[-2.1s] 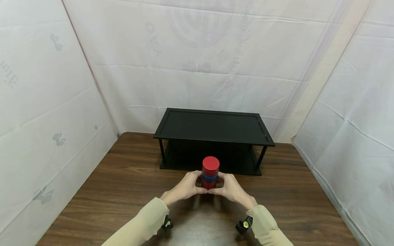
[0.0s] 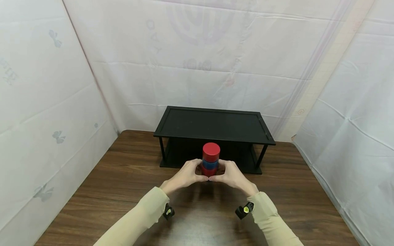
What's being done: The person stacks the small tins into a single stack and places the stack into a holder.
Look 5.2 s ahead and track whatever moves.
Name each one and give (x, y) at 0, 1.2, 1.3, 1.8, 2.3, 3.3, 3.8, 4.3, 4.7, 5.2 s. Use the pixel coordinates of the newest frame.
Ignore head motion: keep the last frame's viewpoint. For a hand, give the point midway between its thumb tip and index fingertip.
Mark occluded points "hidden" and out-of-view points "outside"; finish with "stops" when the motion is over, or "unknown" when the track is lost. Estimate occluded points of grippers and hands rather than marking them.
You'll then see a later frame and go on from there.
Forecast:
stack of red and blue tins: (211, 163) (210, 155) (210, 155) (211, 152) (211, 149) (212, 143) (213, 140) (214, 136) (215, 133) (215, 129)
left hand: (203, 172) (203, 166) (203, 165) (204, 162) (203, 160) (205, 154) (205, 151) (205, 148) (206, 145) (207, 141)
right hand: (204, 172) (204, 165) (204, 165) (205, 162) (205, 160) (207, 154) (207, 151) (208, 147) (208, 144) (209, 141)

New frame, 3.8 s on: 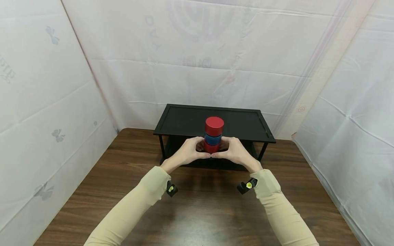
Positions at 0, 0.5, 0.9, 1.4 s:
stack of red and blue tins: (213, 138) (214, 134) (215, 131) (215, 128)
left hand: (205, 149) (205, 146) (206, 143) (207, 140)
right hand: (207, 149) (208, 146) (208, 143) (209, 139)

